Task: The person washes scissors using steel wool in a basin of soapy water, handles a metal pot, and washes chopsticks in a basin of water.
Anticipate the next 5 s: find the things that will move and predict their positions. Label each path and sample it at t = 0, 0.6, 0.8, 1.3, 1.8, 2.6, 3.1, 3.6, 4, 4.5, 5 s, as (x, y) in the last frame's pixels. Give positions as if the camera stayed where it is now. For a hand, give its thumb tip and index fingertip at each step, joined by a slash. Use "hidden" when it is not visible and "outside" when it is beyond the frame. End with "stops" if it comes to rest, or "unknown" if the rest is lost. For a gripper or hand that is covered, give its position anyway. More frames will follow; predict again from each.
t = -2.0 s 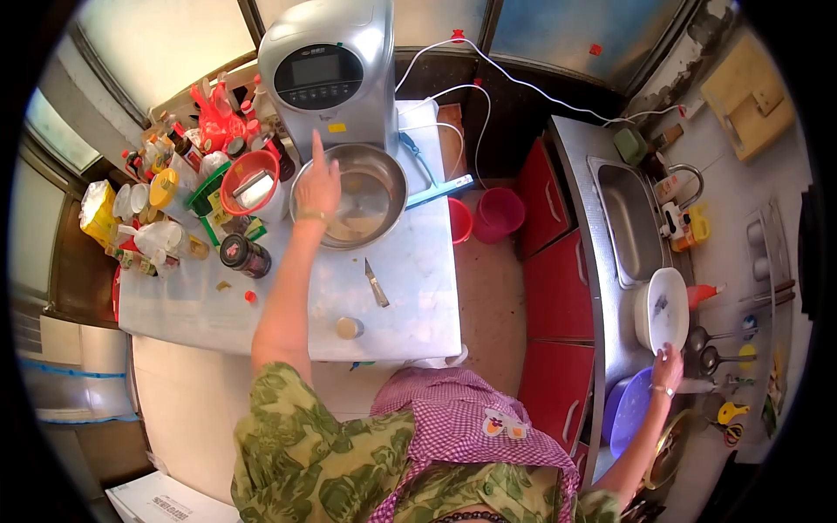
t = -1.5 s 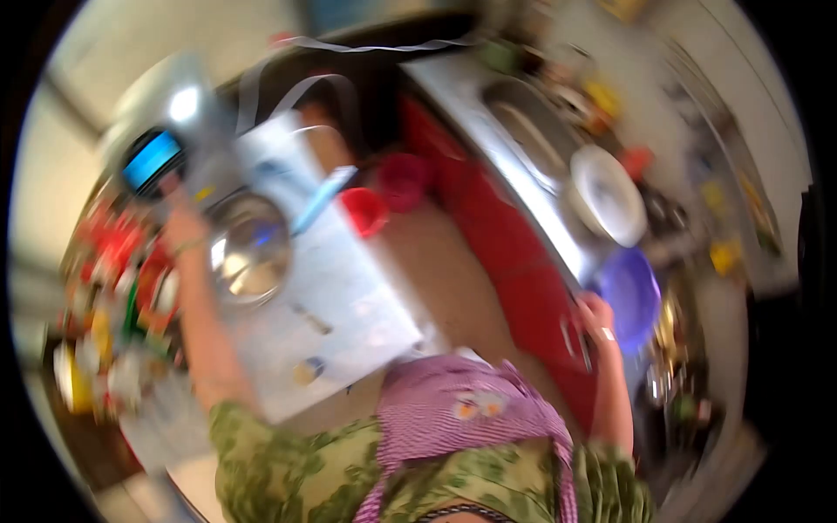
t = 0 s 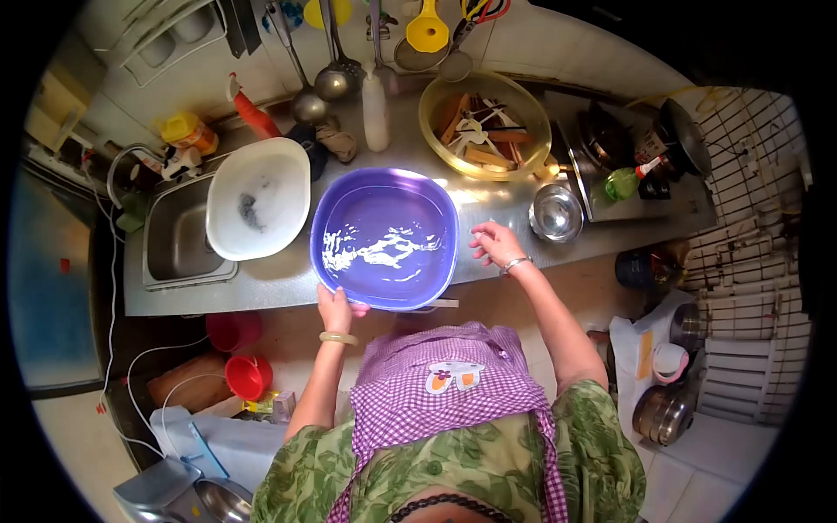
bundle of red-brown chopsticks: hidden hidden hidden hidden hidden hidden hidden hidden (500, 141) (500, 142) (508, 123)
left hand: (339, 287)/(336, 282) (331, 277)/(327, 269) (330, 277)/(323, 270) (329, 273)/(324, 268) (330, 271)/(323, 268) (331, 270)/(324, 263) (336, 268)/(323, 263) (332, 271)/(321, 263) stops
right hand: (479, 234)/(474, 231) (495, 144)/(493, 125) (483, 139)/(477, 116) (496, 132)/(502, 123) (489, 124)/(499, 128) (481, 132)/(502, 129) (465, 119)/(484, 110) (473, 122)/(483, 120) (496, 117)/(499, 117) (481, 122)/(493, 107) (496, 116)/(497, 116)

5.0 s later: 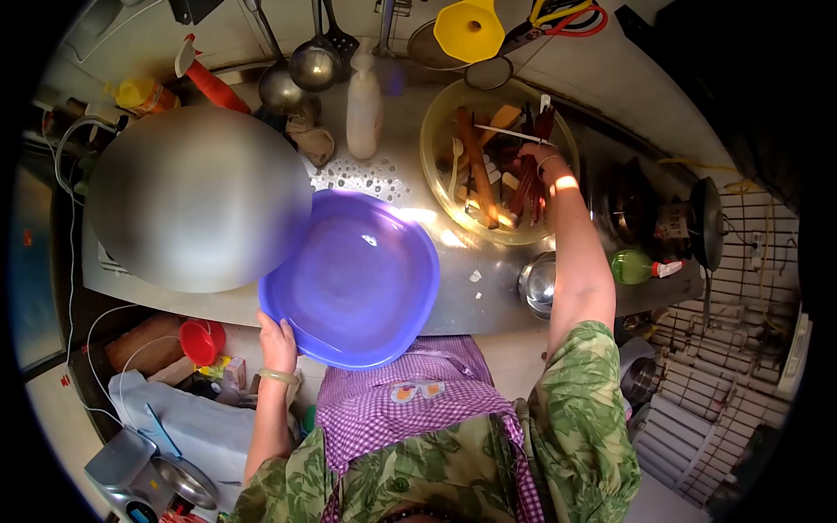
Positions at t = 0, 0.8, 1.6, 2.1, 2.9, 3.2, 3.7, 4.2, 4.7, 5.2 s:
bundle of red-brown chopsticks: (532, 162) (572, 118) (585, 143) (591, 150) (343, 286) (340, 291) (335, 288) (324, 295) (327, 290) (322, 296)
small pale spoon: hidden hidden hidden hidden hidden hidden (308, 271) (353, 188) hidden hidden
light bamboo chopsticks: hidden hidden hidden hidden (374, 295) (368, 297) (357, 300) (347, 304) (347, 291) (337, 272)
left hand: (280, 319)/(271, 310) (280, 322)/(266, 310) (472, 215)/(471, 194) (430, 212)/(432, 202) (292, 236)/(329, 236) (313, 253)/(329, 252) (327, 280)/(327, 259) (331, 277)/(326, 268) (336, 273)/(333, 259) (331, 284)/(330, 263)
right hand: (521, 150)/(522, 148) (565, 101)/(580, 94) (590, 120)/(592, 113) (597, 122)/(596, 124) (326, 246)/(328, 251) (327, 231)/(320, 238) (330, 218)/(317, 221) (359, 183)/(355, 188) (361, 236)/(364, 219) (320, 226)/(324, 199)

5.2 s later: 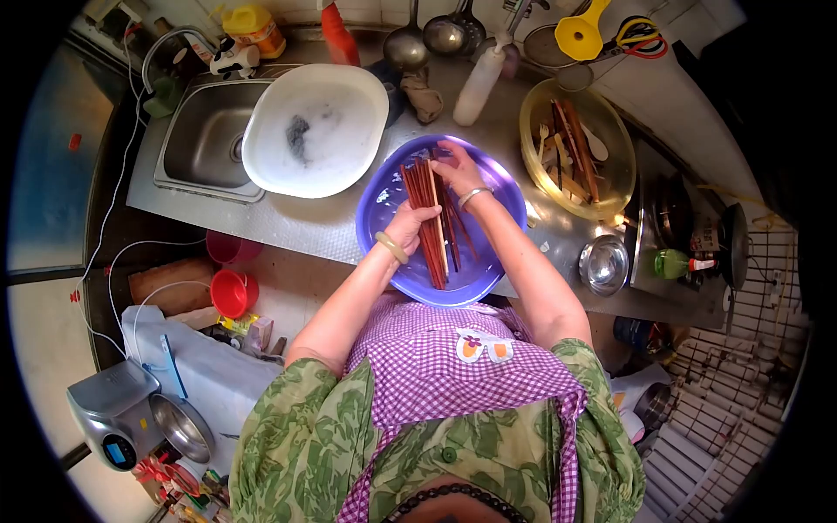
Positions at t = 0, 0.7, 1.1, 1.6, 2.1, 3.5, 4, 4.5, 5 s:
bundle of red-brown chopsticks: (426, 222) (427, 226) (426, 228) (434, 229) (434, 221) (435, 224) (453, 215) (451, 212) (440, 211)
light bamboo chopsticks: (437, 209) (451, 204) (551, 212) (549, 223) (547, 233) stops
left hand: (440, 210)/(440, 194) (440, 204)/(442, 196) (433, 198)/(433, 199) (440, 202)/(443, 199) (406, 163)/(435, 166) (424, 166)/(446, 166) (425, 178)/(454, 182) (443, 222)/(467, 226) (455, 220)/(473, 231)
right hand: (434, 162)/(439, 142) (457, 143)/(456, 143) (553, 136)/(549, 138) (526, 137)/(524, 139) (464, 170)/(465, 174) (445, 168)/(434, 163) (460, 165)/(442, 180) (463, 212)/(448, 220) (451, 219)/(449, 224)

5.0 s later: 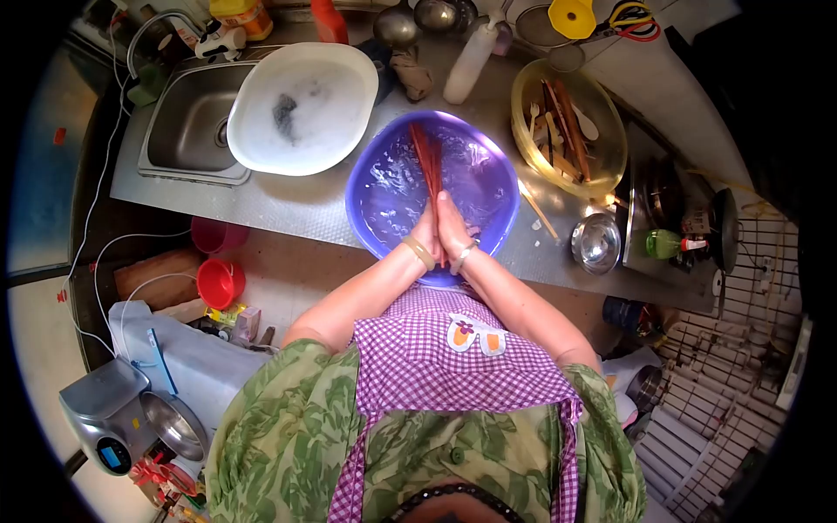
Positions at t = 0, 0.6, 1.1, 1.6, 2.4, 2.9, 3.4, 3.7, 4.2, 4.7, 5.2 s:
bundle of red-brown chopsticks: (432, 187) (436, 188) (432, 189) (429, 190) (467, 230) (463, 195) (425, 164) (450, 166) (474, 170) (478, 187) hidden
left hand: (448, 196)/(466, 207) (423, 193)/(463, 201) (418, 199)/(455, 205) (428, 205)/(463, 212) (459, 226)/(468, 191) (448, 187)/(450, 184) (423, 178)/(423, 165) (427, 204)/(424, 174) (406, 164)/(421, 171) (350, 177)/(361, 186) (254, 215)/(262, 215)
right hand: (443, 195)/(440, 201) (445, 195)/(443, 197) (442, 206)/(450, 191) (447, 209)/(462, 200) (452, 221)/(454, 231) (517, 188)/(500, 199) (395, 151)/(408, 150) (436, 136)/(440, 142) (436, 141)/(438, 143) (466, 153)/(476, 153) unknown

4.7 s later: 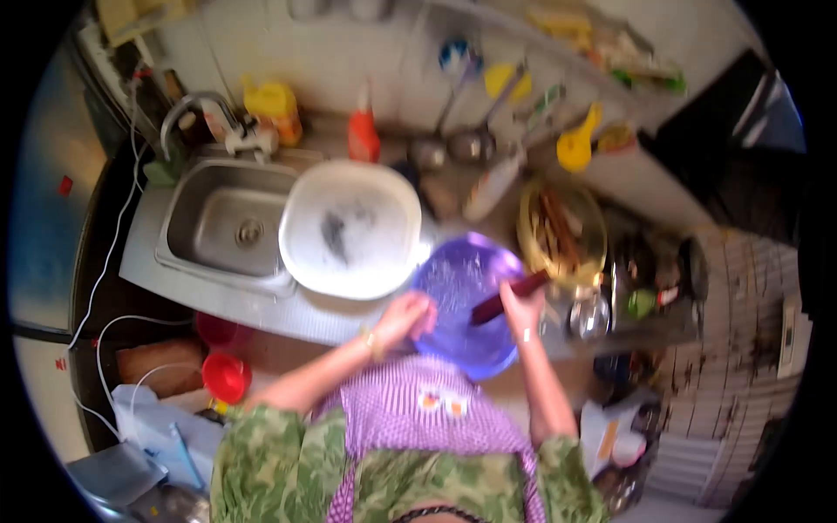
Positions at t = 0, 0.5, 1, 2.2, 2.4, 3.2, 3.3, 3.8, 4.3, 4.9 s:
bundle of red-brown chopsticks: (510, 297) outside outside outside stops
left hand: (426, 302)/(431, 307) (316, 328)/(323, 328) (280, 364)/(285, 362) (360, 411)/(364, 410) (352, 415)/(355, 413) unknown
right hand: (511, 278)/(517, 276) outside outside (560, 245)/(561, 247) (561, 241)/(559, 244) (570, 244)/(570, 238) (568, 245)/(568, 239) (568, 249)/(561, 220) (565, 248)/(562, 232) (566, 252)/(563, 237)

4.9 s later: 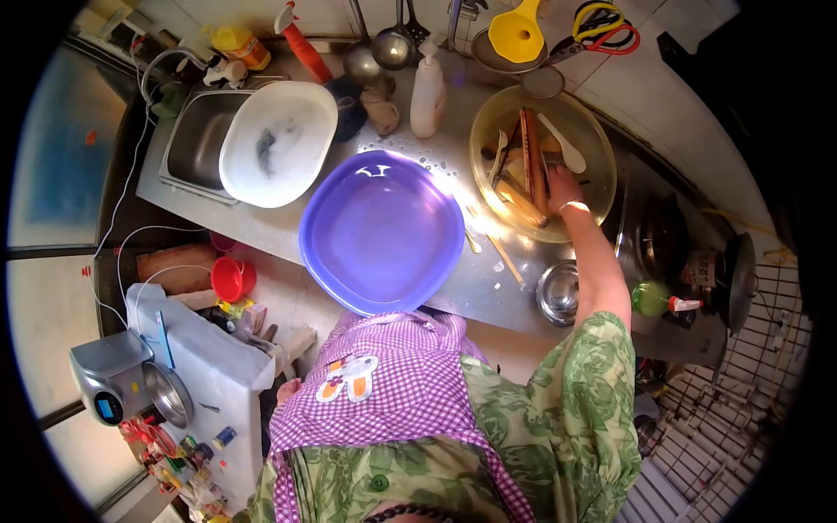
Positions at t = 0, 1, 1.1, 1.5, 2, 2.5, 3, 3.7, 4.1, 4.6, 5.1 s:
bundle of metallic and multicolored chopsticks: hidden (550, 200) (549, 201) (537, 202) (546, 200) (533, 233) (525, 251) (512, 248) (495, 246) (498, 223) (487, 206)
long dark metallic chopsticks: hidden hidden hidden hidden hidden hidden (546, 253) (544, 174) (543, 179) (589, 167) (517, 219)
right hand: (550, 195)/(550, 174) (538, 194)/(544, 188) (539, 197)/(546, 193) (532, 200)/(539, 201) (538, 202)/(546, 207) (528, 228)/(528, 232) (530, 243)/(516, 249) (539, 215)/(546, 211) (543, 199)/(549, 199) (586, 177)/(581, 188) (517, 236)/(509, 231)

